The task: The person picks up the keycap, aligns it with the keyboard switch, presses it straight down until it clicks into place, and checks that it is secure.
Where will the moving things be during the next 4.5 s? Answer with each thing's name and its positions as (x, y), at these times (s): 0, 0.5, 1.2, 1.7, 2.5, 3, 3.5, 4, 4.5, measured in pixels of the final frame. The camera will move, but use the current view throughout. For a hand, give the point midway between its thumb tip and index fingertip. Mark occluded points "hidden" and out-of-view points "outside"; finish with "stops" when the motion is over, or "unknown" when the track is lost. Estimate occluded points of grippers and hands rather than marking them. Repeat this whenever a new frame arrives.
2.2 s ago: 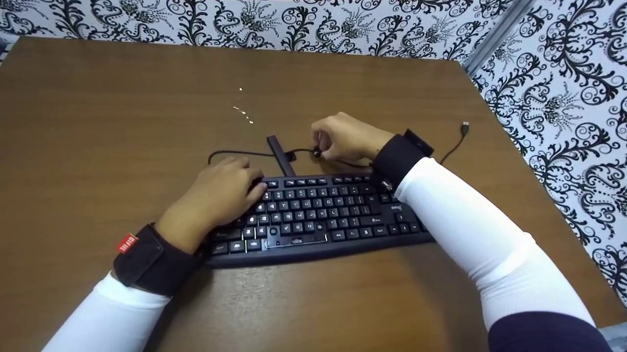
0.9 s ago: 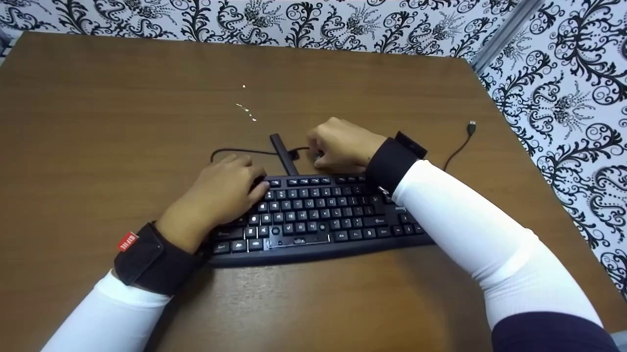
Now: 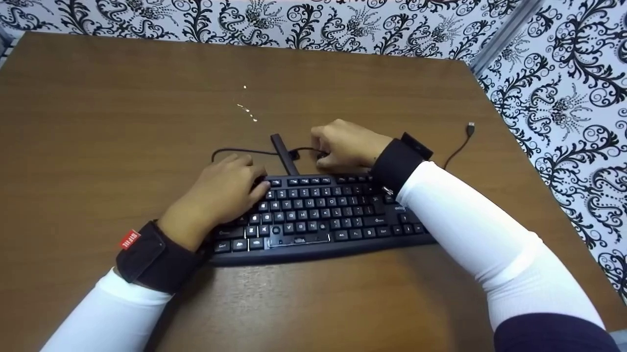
small black keycap: (321, 154) (320, 155) (319, 157) (322, 169) (323, 226) (323, 226) (324, 224) (323, 226) hidden
right hand: (320, 160) (321, 160) (328, 159) (320, 174) (322, 229) stops

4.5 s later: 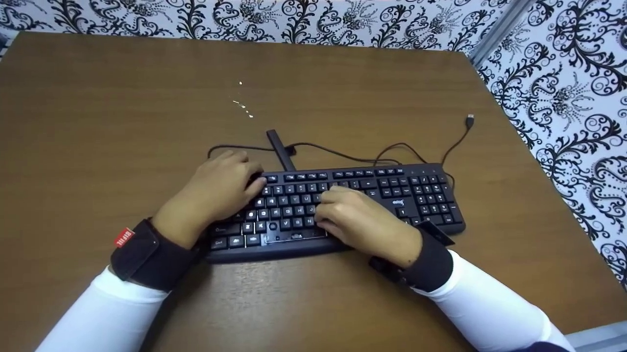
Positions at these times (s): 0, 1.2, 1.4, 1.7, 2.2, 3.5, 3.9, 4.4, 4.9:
left hand: (265, 179) (266, 180) (265, 180) (268, 176) (296, 155) (304, 156) (304, 161) (304, 163) (303, 152)
right hand: (319, 227) (322, 221) (323, 217) (328, 211) stops

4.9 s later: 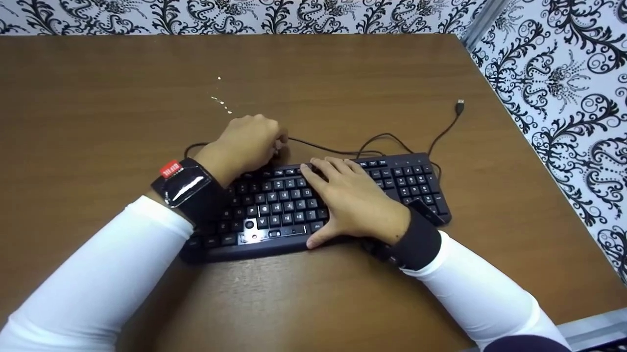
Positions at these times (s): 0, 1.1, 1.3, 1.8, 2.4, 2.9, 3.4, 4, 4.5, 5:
small black keycap: hidden (281, 154) (282, 154) (282, 154) (273, 161) (251, 204) (251, 223) hidden hidden hidden
left hand: (281, 148) (282, 158) (281, 156) (284, 159) (273, 166) (253, 208) (249, 224) (238, 228) stops

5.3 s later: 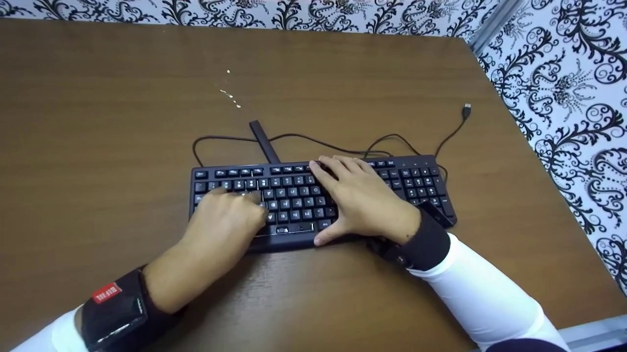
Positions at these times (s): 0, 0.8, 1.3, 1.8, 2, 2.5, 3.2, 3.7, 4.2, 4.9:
long black spacebar keycap: (265, 142) (265, 142) (265, 142) (265, 142) (265, 142) (265, 142) (265, 144) (263, 146) (255, 145) (279, 171)
left hand: (243, 220) (246, 218) (245, 222) (241, 224) (247, 222) (264, 159) (264, 148) (264, 151) (253, 148) (274, 178)

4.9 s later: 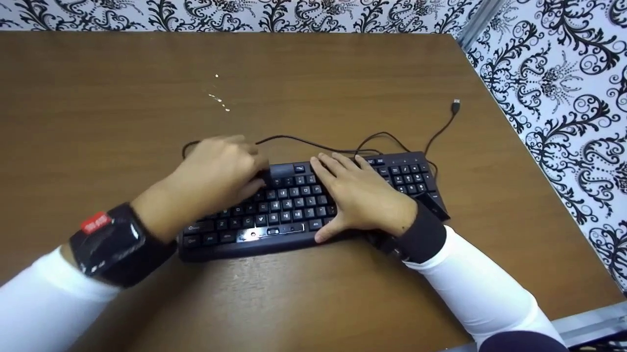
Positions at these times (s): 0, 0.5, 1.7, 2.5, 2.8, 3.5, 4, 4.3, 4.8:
long black spacebar keycap: (266, 173) (281, 224) (278, 229) (280, 229) (278, 230) (278, 230) (278, 231) (278, 230) (272, 230)
left hand: (263, 180) (278, 227) (277, 231) (281, 229) (279, 230) (276, 233) (275, 233) (275, 232) (290, 156)

